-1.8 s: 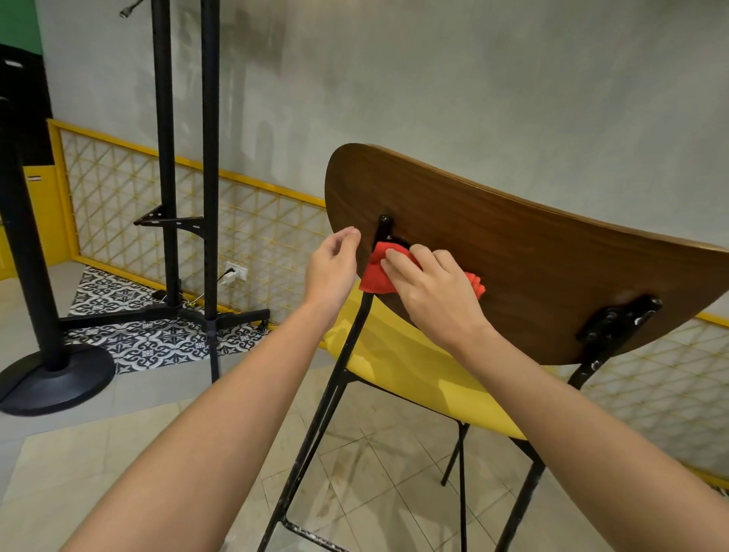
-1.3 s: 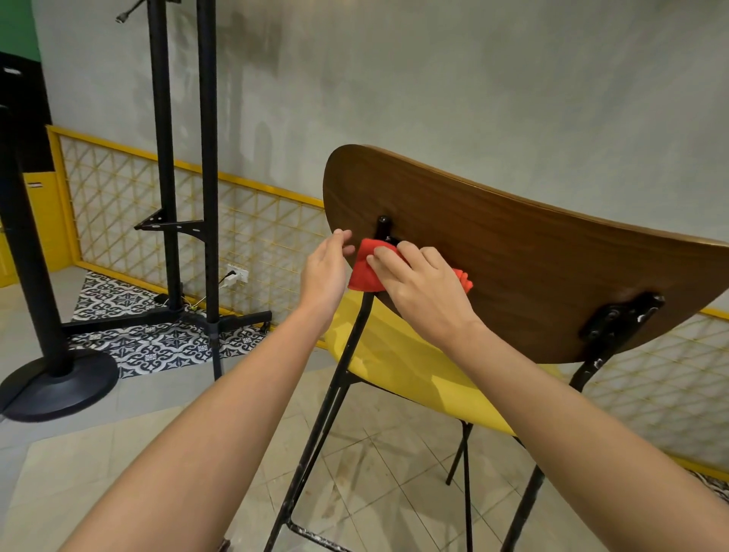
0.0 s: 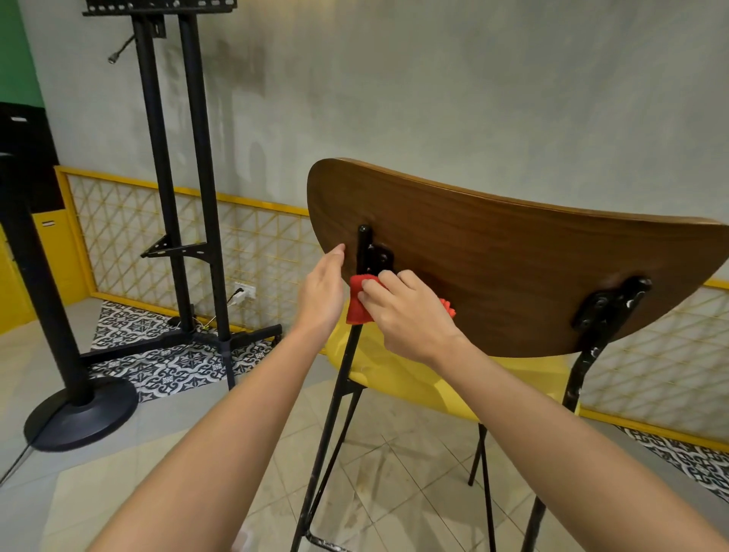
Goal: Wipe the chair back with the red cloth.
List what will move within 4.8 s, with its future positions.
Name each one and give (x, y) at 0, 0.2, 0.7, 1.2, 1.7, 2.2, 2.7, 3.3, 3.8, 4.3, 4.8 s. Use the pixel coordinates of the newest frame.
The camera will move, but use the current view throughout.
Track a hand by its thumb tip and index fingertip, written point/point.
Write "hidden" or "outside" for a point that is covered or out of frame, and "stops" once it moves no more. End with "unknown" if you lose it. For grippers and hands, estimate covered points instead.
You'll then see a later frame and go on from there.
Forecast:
red cloth: (376, 300) (384, 267) (380, 269) (374, 285) (365, 302) (364, 315) (353, 333) (349, 327) (346, 345) (348, 362) (355, 357)
left hand: (333, 250)/(342, 238) (335, 248)/(342, 238) (337, 248)/(341, 238) (337, 253)/(338, 246) (331, 262)/(339, 256) (340, 274)/(356, 277) (334, 284)/(343, 281) (319, 293)/(332, 290) (320, 303)/(338, 307) (324, 306)/(340, 307) (319, 309)/(338, 314)
right hand: (383, 316)/(371, 295) (394, 272)/(380, 250) (388, 278)/(374, 255) (382, 290)/(368, 281) (373, 309)/(361, 301) (369, 320)/(363, 315) (366, 346)/(357, 335) (355, 341)/(346, 333) (358, 351)/(344, 342) (365, 366)/(351, 360) (363, 359)/(357, 339)

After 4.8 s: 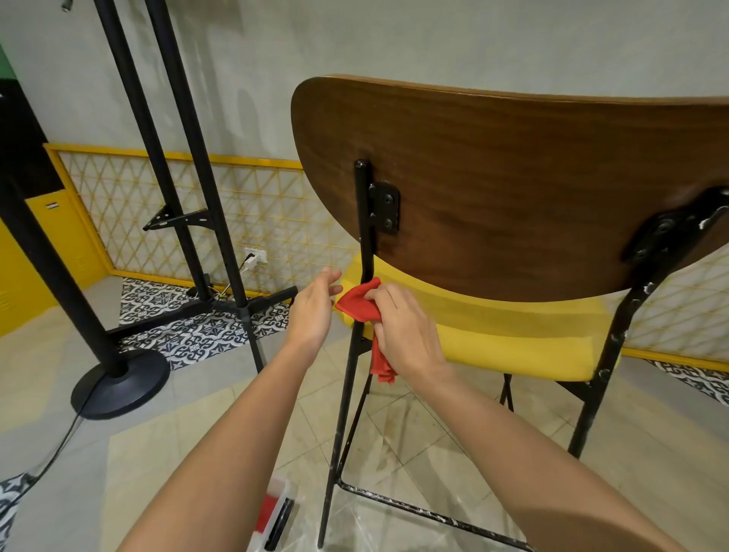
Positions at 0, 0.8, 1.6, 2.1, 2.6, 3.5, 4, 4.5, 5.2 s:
red cloth: (367, 315) (350, 316) (354, 339) (370, 337) (370, 359) (353, 302) (349, 309) (345, 340) (341, 367)
left hand: (323, 267)/(345, 270) (318, 293)/(335, 293) (329, 297)/(342, 298) (333, 302)/(347, 304) (336, 309)/(349, 310) (327, 301)/(341, 305) (325, 305)/(344, 316) (315, 332)/(334, 332) (313, 358)/(327, 356)
right hand: (376, 316)/(367, 296) (372, 322)/(352, 307) (376, 349)/(358, 335) (386, 351)/(373, 328) (382, 370)/(369, 358) (376, 312)/(358, 297) (368, 313)/(353, 299) (362, 346)/(347, 329) (370, 383)/(345, 356)

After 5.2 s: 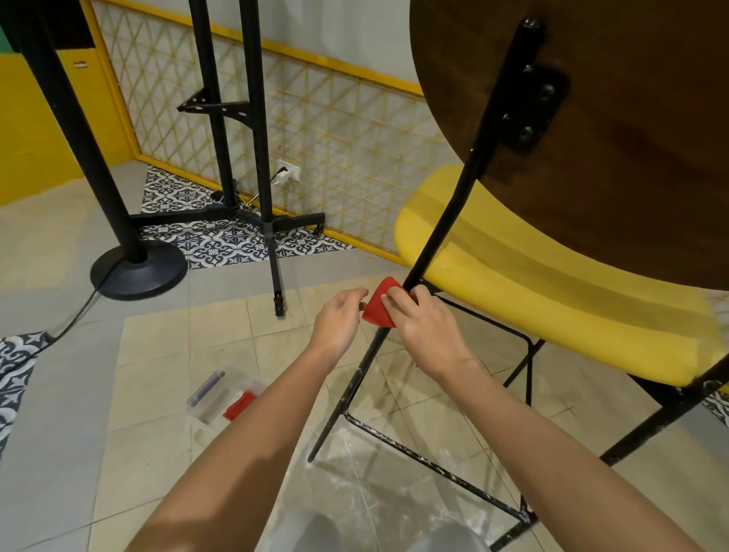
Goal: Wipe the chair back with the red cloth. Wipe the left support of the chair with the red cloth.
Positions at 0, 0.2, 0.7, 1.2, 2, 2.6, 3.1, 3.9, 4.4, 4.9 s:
red cloth: (386, 305) (392, 291) (378, 318) (375, 329) (375, 330) (392, 300) (361, 355) (376, 368) (357, 394) (378, 373)
left hand: (359, 287)/(371, 289) (353, 284)/(366, 286) (351, 295)/(363, 299) (349, 306)/(361, 309) (351, 299)/(357, 303) (355, 288)/(362, 290) (366, 344)/(352, 342) (375, 336)/(372, 321) (354, 359)/(360, 351) (368, 339)/(372, 327)
right hand: (413, 329)/(394, 294) (414, 305)/(401, 275) (400, 338)/(385, 307) (394, 345)/(377, 320) (392, 338)/(376, 320) (406, 306)/(393, 289) (363, 366)/(361, 325) (401, 348)/(400, 323) (392, 342)/(378, 335) (395, 337)/(381, 332)

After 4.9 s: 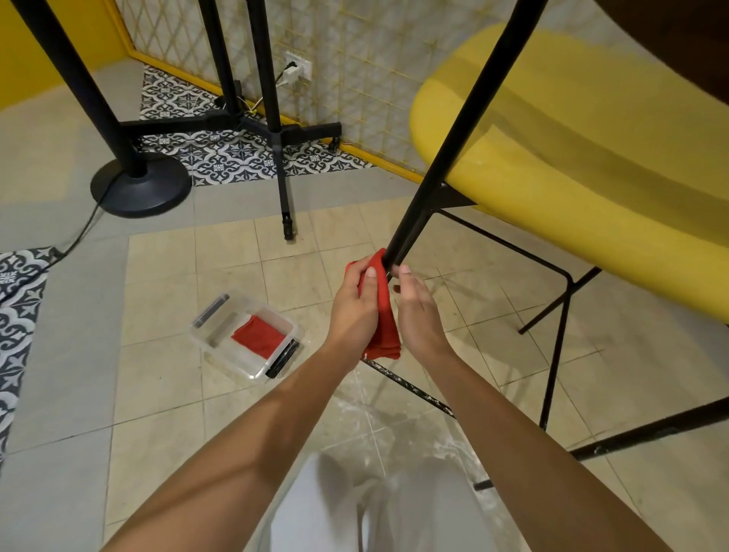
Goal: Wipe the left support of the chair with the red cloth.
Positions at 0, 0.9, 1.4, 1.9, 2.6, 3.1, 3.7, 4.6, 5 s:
red cloth: (380, 307) (347, 348) (358, 341) (349, 358) (355, 327) (380, 332) (373, 298) (350, 339) (354, 334)
left hand: (369, 266)/(376, 252) (342, 308)/(353, 306) (347, 303)/(363, 293) (338, 318)/(349, 313) (361, 304)/(317, 281) (390, 333)/(389, 291) (333, 291)/(336, 274) (329, 312)/(333, 301) (316, 304)/(323, 297)
right hand: (403, 265)/(388, 258) (388, 293)/(369, 294) (386, 292)/(367, 294) (388, 304)/(372, 307) (376, 310)/(387, 298) (389, 300)/(382, 292) (389, 265)/(396, 256) (354, 314)/(353, 319) (364, 316)/(375, 299)

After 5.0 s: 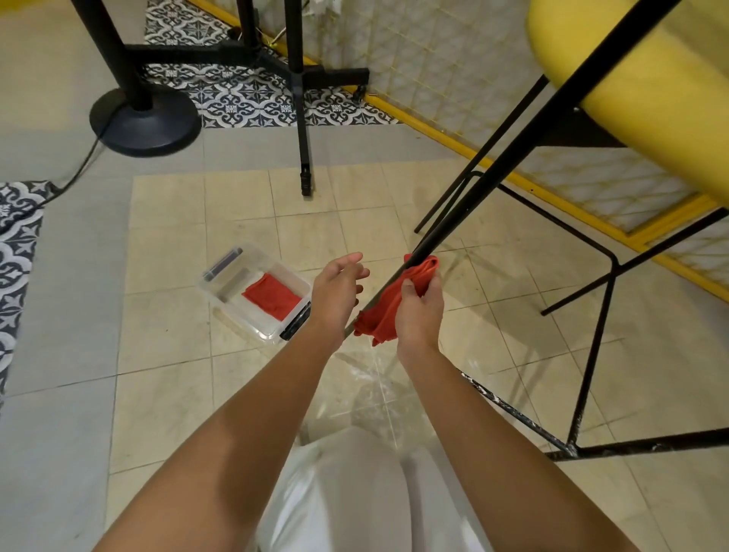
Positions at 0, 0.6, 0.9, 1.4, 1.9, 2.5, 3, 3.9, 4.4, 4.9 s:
red cloth: (394, 300) (378, 315) (379, 315) (415, 270) (453, 230) (440, 251) (437, 253) (407, 280) (402, 286) (401, 287)
left hand: (357, 263)/(363, 255) (366, 282)/(372, 271) (367, 283)/(373, 272) (381, 247)/(383, 236) (400, 235)/(403, 221) (399, 233)/(410, 219) (387, 247)/(401, 234) (383, 263)/(377, 248) (406, 265)/(390, 241) (397, 264)/(396, 248)
right hand: (408, 280)/(419, 263) (383, 299)/(380, 291) (385, 298)/(381, 290) (429, 245)/(436, 233) (474, 197)/(468, 190) (455, 221)/(458, 212) (448, 222)/(447, 214) (395, 296)/(428, 269) (458, 276)/(420, 265) (451, 273)/(427, 260)

